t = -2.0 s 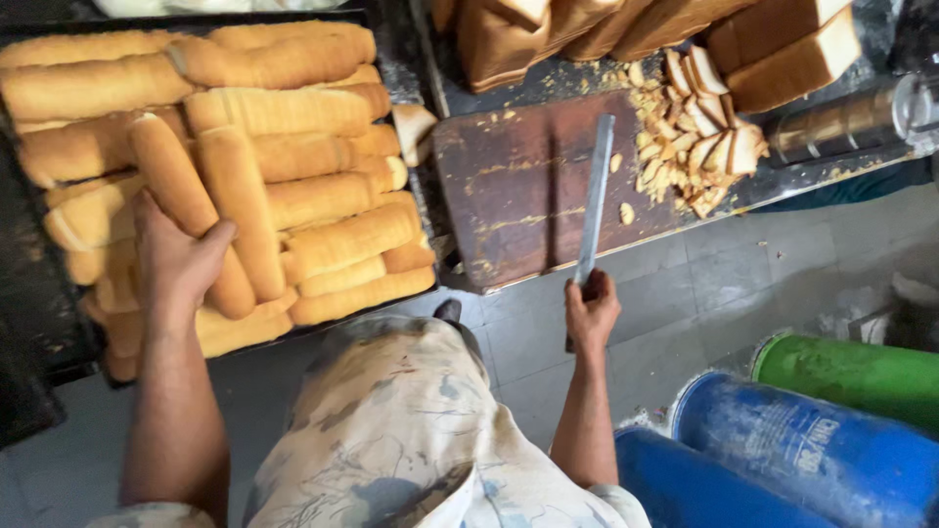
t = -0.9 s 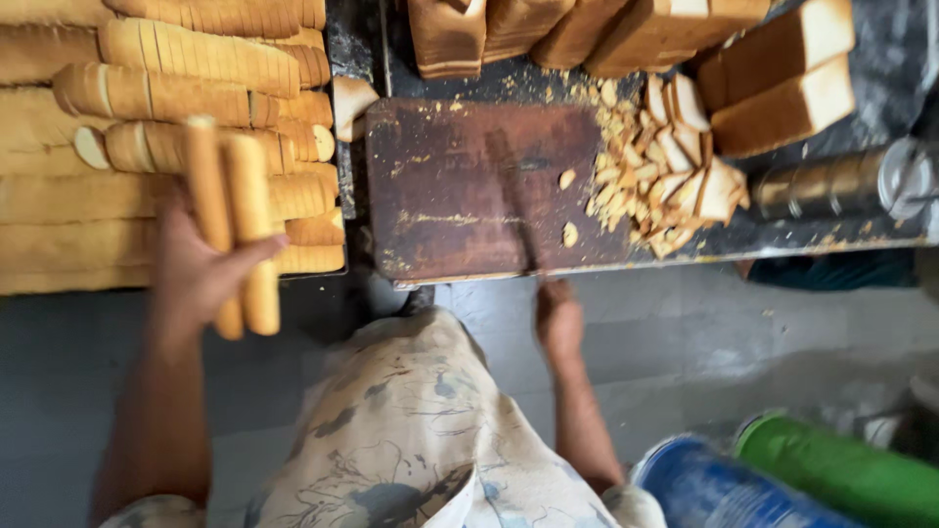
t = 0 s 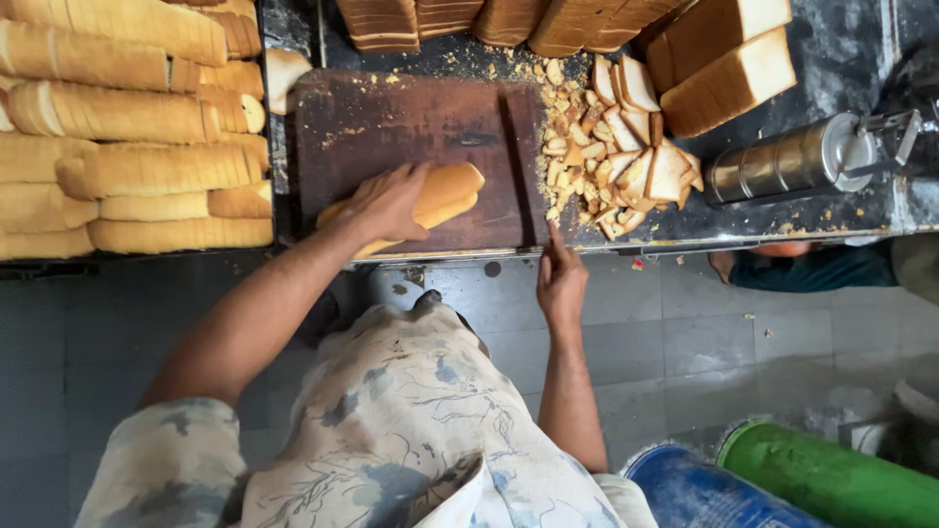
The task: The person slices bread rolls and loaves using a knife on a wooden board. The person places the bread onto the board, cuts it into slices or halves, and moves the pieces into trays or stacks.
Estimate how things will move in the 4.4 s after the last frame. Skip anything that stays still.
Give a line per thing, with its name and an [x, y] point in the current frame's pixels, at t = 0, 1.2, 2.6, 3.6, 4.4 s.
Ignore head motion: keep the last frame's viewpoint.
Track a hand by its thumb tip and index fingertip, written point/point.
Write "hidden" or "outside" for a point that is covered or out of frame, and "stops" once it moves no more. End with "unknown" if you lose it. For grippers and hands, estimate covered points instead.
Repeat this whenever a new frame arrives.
long bread knife: [546, 183] [465, 226] [470, 209] [509, 203] [465, 226]
pair of long golden bread rolls: [406, 208] [386, 212] [389, 221] stops
left hand: [422, 237]/[427, 160] [378, 265]/[330, 171] [464, 196]/[457, 176] [459, 192]/[452, 179] [459, 196]/[453, 183]
right hand: [548, 256]/[553, 222] [464, 305]/[467, 279] [471, 289]/[478, 293] [497, 286]/[504, 288] [467, 316]/[475, 310]

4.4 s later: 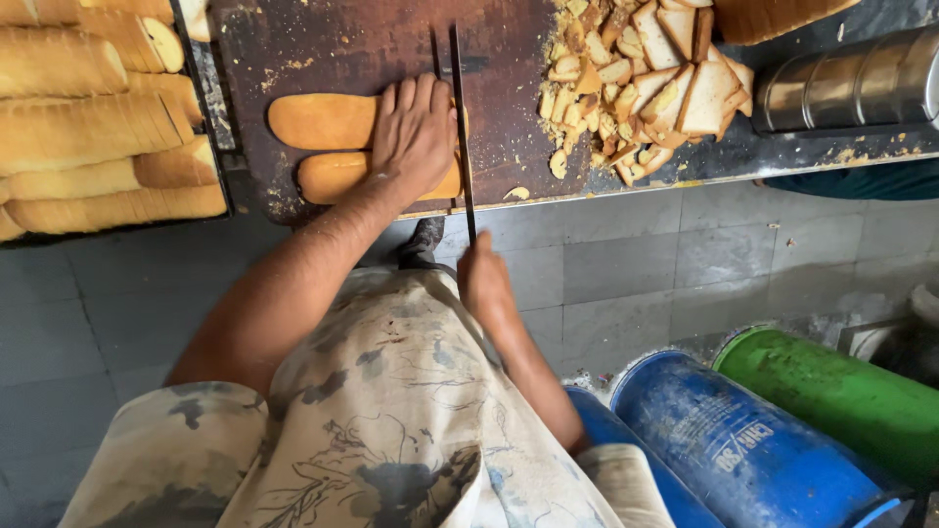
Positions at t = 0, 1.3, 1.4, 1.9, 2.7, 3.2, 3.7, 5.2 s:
long bread knife: [464, 147] [458, 136] [457, 138] [456, 130] [452, 137] [464, 163] [458, 124] [460, 124]
left hand: [453, 113]/[446, 96] [447, 108]/[437, 87] [445, 110]/[436, 90] [443, 105]/[433, 88] [440, 105]/[431, 88] [438, 102]/[429, 82] [439, 104]/[428, 88] [437, 104]/[431, 81]
right hand: [469, 253]/[478, 245] [462, 239]/[474, 236] [461, 241]/[473, 237] [460, 239]/[471, 231] [454, 241]/[465, 237] [468, 265]/[479, 260] [463, 230]/[476, 223] [464, 226]/[474, 223]

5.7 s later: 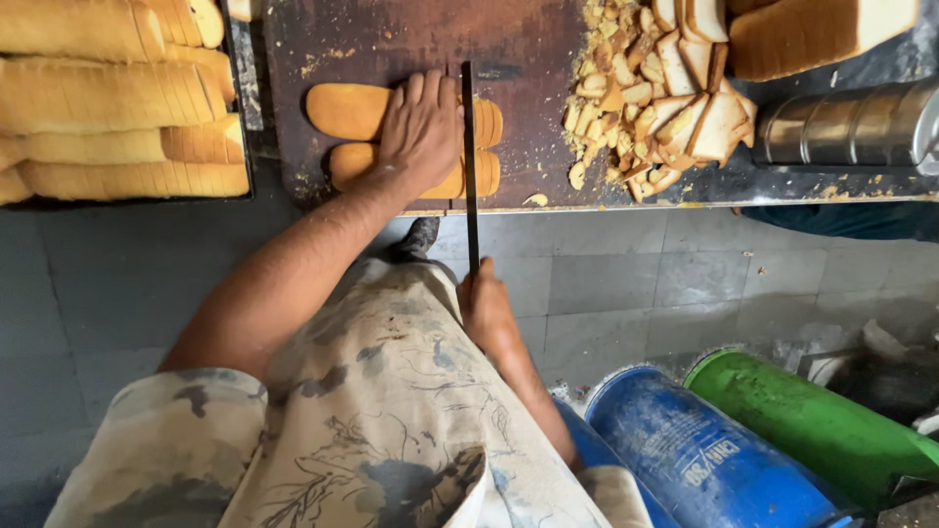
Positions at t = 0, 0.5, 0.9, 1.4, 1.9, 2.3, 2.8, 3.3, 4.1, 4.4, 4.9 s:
long bread knife: [471, 179] [465, 151] [461, 165] [468, 141] [467, 182] [462, 184] [464, 131] [460, 120] stops
left hand: [455, 108]/[445, 87] [459, 108]/[453, 93] [456, 105]/[448, 89] [453, 106]/[445, 94] [452, 103]/[444, 86] [453, 99]/[445, 84] [447, 103]/[441, 86] [448, 97]/[439, 88] stops
right hand: [464, 271]/[477, 264] [458, 250]/[469, 243] [457, 264]/[464, 260] [461, 252]/[475, 243] [464, 278]/[476, 269] [459, 276]/[468, 269] [456, 232]/[470, 226] [454, 233]/[466, 226] [451, 225]/[462, 215] [451, 229]/[467, 219] [449, 233]/[460, 225]

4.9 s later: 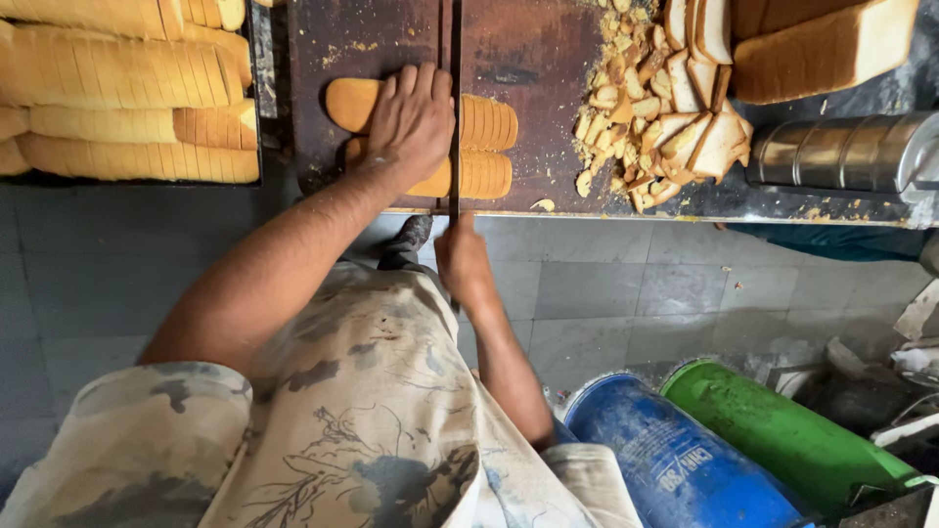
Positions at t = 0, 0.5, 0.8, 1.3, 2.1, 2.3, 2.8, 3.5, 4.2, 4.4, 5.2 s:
long bread knife: [455, 129] [453, 153] [448, 137] [456, 131] [453, 128] [443, 173] [455, 124] [451, 176] [455, 121] [452, 128] [443, 150]
left hand: [445, 99]/[437, 87] [437, 103]/[439, 90] [441, 99]/[438, 88] [438, 101]/[431, 84] [436, 105]/[438, 87] [441, 103]/[435, 88] [439, 105]/[435, 85] [440, 101]/[438, 84] [434, 97]/[434, 72] [433, 103]/[429, 83] [426, 102]/[429, 83]
right hand: [443, 237]/[455, 229] [444, 256]/[455, 251] [436, 239]/[448, 230] [444, 239]/[458, 233] [437, 237]/[446, 237] [438, 267]/[449, 261] [442, 230]/[459, 222] [442, 272]/[455, 265] [445, 228]/[457, 223] [437, 235]/[453, 230] [429, 250]/[441, 242]

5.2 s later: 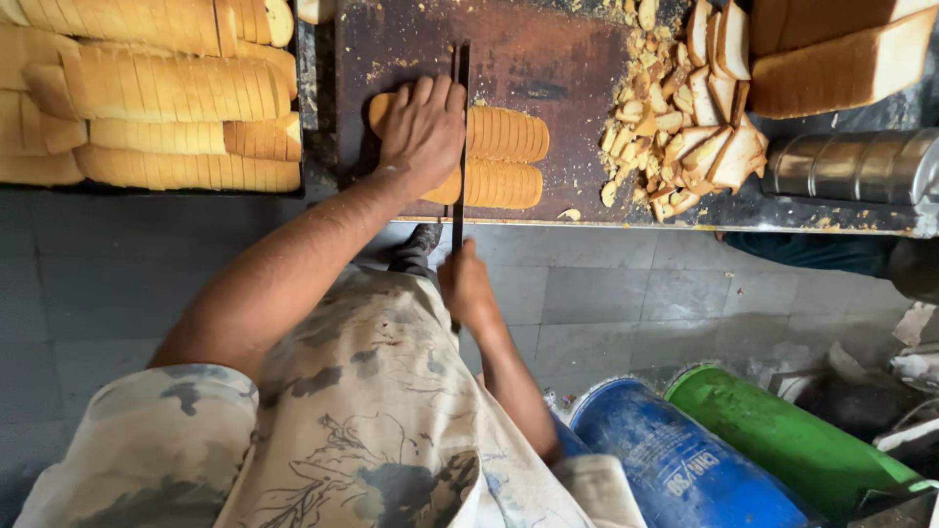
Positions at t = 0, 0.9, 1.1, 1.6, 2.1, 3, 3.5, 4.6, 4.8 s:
long bread knife: [461, 161] [465, 151] [465, 166] [462, 133] [474, 134] [463, 191] [457, 185] [459, 188] [456, 143]
pair of long golden bread rolls: [458, 153] [464, 154] [465, 153] [468, 155] [472, 155] stops
right hand: [445, 261]/[457, 252] [452, 264]/[465, 258] [448, 266]/[461, 260] [446, 242]/[458, 235] [458, 233]/[472, 228] [454, 291]/[464, 283] [443, 280]/[455, 273] [447, 288]/[459, 280] [439, 248]/[451, 237]

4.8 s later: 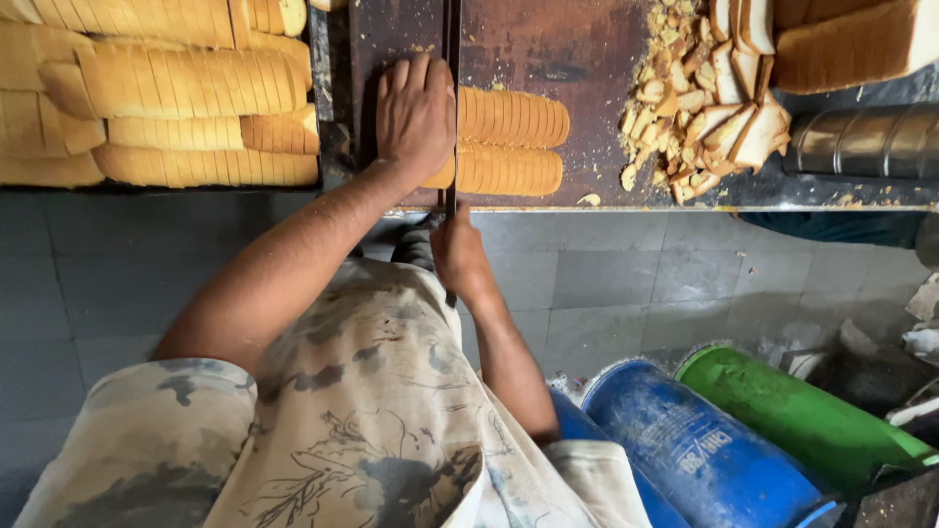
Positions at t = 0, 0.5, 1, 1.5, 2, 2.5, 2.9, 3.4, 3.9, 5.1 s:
long bread knife: [453, 125] [468, 120] [459, 168] [453, 146] [454, 125] [450, 167] [451, 174] [445, 175] stops
left hand: [444, 87]/[441, 73] [446, 86]/[445, 85] [444, 91]/[443, 85] [442, 90]/[441, 88] [444, 85]/[444, 81] [431, 84]/[434, 65] [435, 82]/[438, 71] [432, 84]/[435, 72] [434, 83]/[433, 71] [422, 84]/[432, 71]
right hand: [440, 234]/[451, 222] [454, 224]/[467, 216] [445, 273]/[459, 265] [436, 250]/[451, 238] [440, 230]/[453, 222] [439, 273]/[451, 266] [441, 274]/[453, 266] [433, 275]/[443, 267] [432, 266]/[446, 260] [433, 277]/[448, 269]

